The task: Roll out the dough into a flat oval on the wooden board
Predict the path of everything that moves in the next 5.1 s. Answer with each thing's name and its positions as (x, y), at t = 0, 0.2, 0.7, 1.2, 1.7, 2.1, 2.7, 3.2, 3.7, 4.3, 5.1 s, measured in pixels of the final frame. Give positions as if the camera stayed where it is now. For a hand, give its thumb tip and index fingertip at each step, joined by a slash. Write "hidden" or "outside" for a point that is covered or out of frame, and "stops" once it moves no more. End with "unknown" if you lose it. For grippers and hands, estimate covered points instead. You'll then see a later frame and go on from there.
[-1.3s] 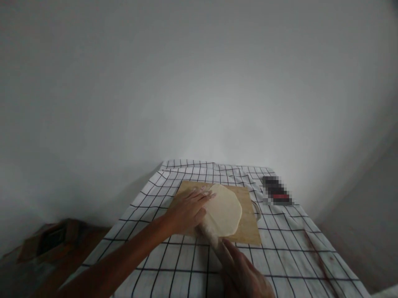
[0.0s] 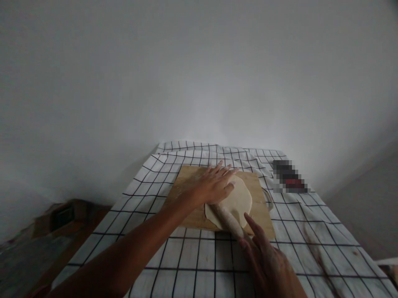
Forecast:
wooden rolling pin: (224, 216) (224, 218) (216, 221) (207, 227) (228, 215) (231, 212) (234, 218) (234, 221) (232, 204) (238, 210) (244, 218)
left hand: (233, 184)/(238, 170) (230, 186)/(237, 171) (219, 191)/(230, 177) (202, 199)/(216, 186) (216, 198)/(229, 182) (218, 199)/(225, 186) (219, 207)/(228, 187) (221, 215)/(230, 194) (222, 200)/(225, 187) (228, 213)/(233, 194) (227, 236)/(242, 212)
right hand: (247, 243)/(243, 218) (244, 248)/(245, 219) (237, 260)/(242, 222) (225, 272)/(223, 229) (263, 215)/(257, 204) (267, 202)/(260, 192) (271, 215)/(266, 200) (273, 216)/(265, 211) (262, 185)/(258, 176) (269, 198)/(260, 188) (276, 220)/(266, 213)

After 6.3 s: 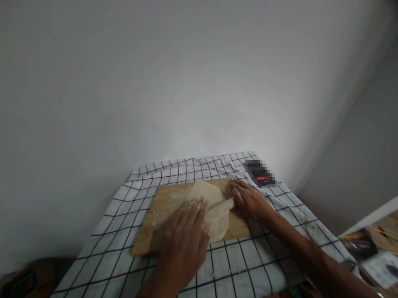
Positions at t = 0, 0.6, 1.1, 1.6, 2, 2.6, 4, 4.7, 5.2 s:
wooden rolling pin: (214, 212) (220, 221) (208, 200) (211, 205) (215, 208) (220, 218) (212, 207) (204, 192) (204, 193)
left hand: (207, 229)/(210, 205) (209, 254)/(217, 226) (198, 205)/(202, 192) (205, 216)/(206, 198) (208, 231)/(212, 206) (207, 257)/(218, 228) (205, 228)/(209, 205) (194, 196)/(196, 185) (198, 197)/(195, 186)
right hand: (235, 191)/(229, 185) (247, 217)/(240, 201) (220, 180)/(219, 180) (227, 183)/(223, 179) (233, 191)/(228, 187) (246, 222)/(240, 200) (235, 199)/(229, 188) (213, 169)/(214, 173) (214, 176)/(213, 176)

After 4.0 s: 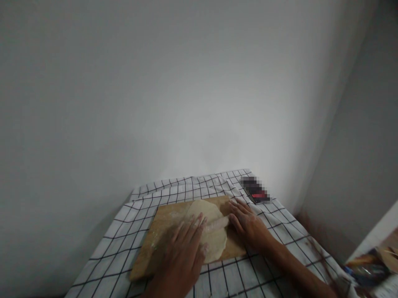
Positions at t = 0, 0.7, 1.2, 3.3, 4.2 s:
wooden rolling pin: (210, 226) (202, 211) (202, 212) (207, 211) hidden
left hand: (203, 248)/(207, 224) (193, 215)/(195, 204) (197, 216)/(194, 205) (204, 224)/(202, 209) unknown
right hand: (231, 217)/(227, 206) (211, 188)/(213, 191) (212, 194)/(211, 194) (215, 193)/(213, 194) unknown

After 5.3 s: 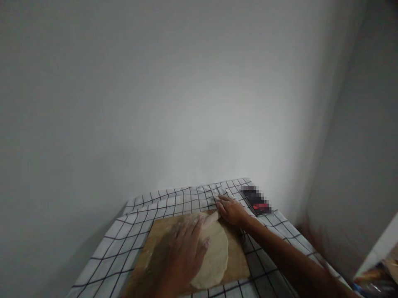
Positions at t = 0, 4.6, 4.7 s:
wooden rolling pin: (207, 222) (208, 241) (209, 252)
left hand: (205, 241)/(205, 220) (199, 260)/(206, 236) (201, 284)/(207, 253)
right hand: (219, 205)/(215, 205) (229, 242)/(223, 226) (235, 255)/(226, 234)

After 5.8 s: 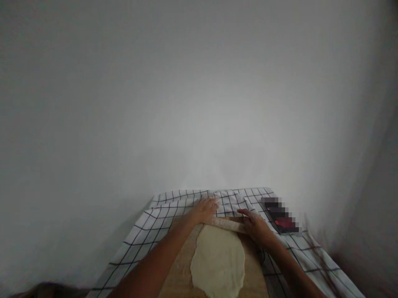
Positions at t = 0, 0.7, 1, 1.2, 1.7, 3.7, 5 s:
wooden rolling pin: (224, 224) (222, 237) (224, 243) (221, 234) (226, 218) (229, 258) (230, 249)
right hand: (246, 218)/(238, 212) (245, 222)/(235, 217) (244, 220)/(235, 217) (241, 217)/(235, 217) (248, 211)/(242, 210) (246, 229)/(232, 223) (245, 224)/(235, 220)

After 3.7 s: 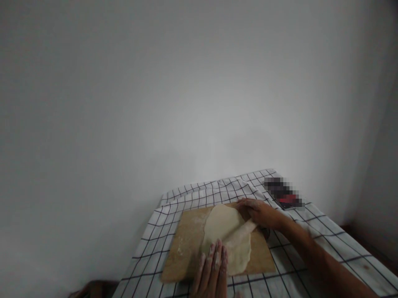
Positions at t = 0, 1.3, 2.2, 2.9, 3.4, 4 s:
wooden rolling pin: (235, 238) (236, 231) (229, 204) (237, 224) (234, 223) (236, 218)
left hand: (228, 282)/(230, 255) (226, 270)/(227, 246) (222, 194)/(221, 189) (232, 242)/(232, 220) (223, 229)/(226, 216) (225, 217)/(226, 202)
right hand: (249, 211)/(236, 207) (248, 206)/(239, 204) (253, 197)/(246, 191) (252, 201)/(244, 199) (256, 218)/(248, 214) (250, 197)/(249, 195)

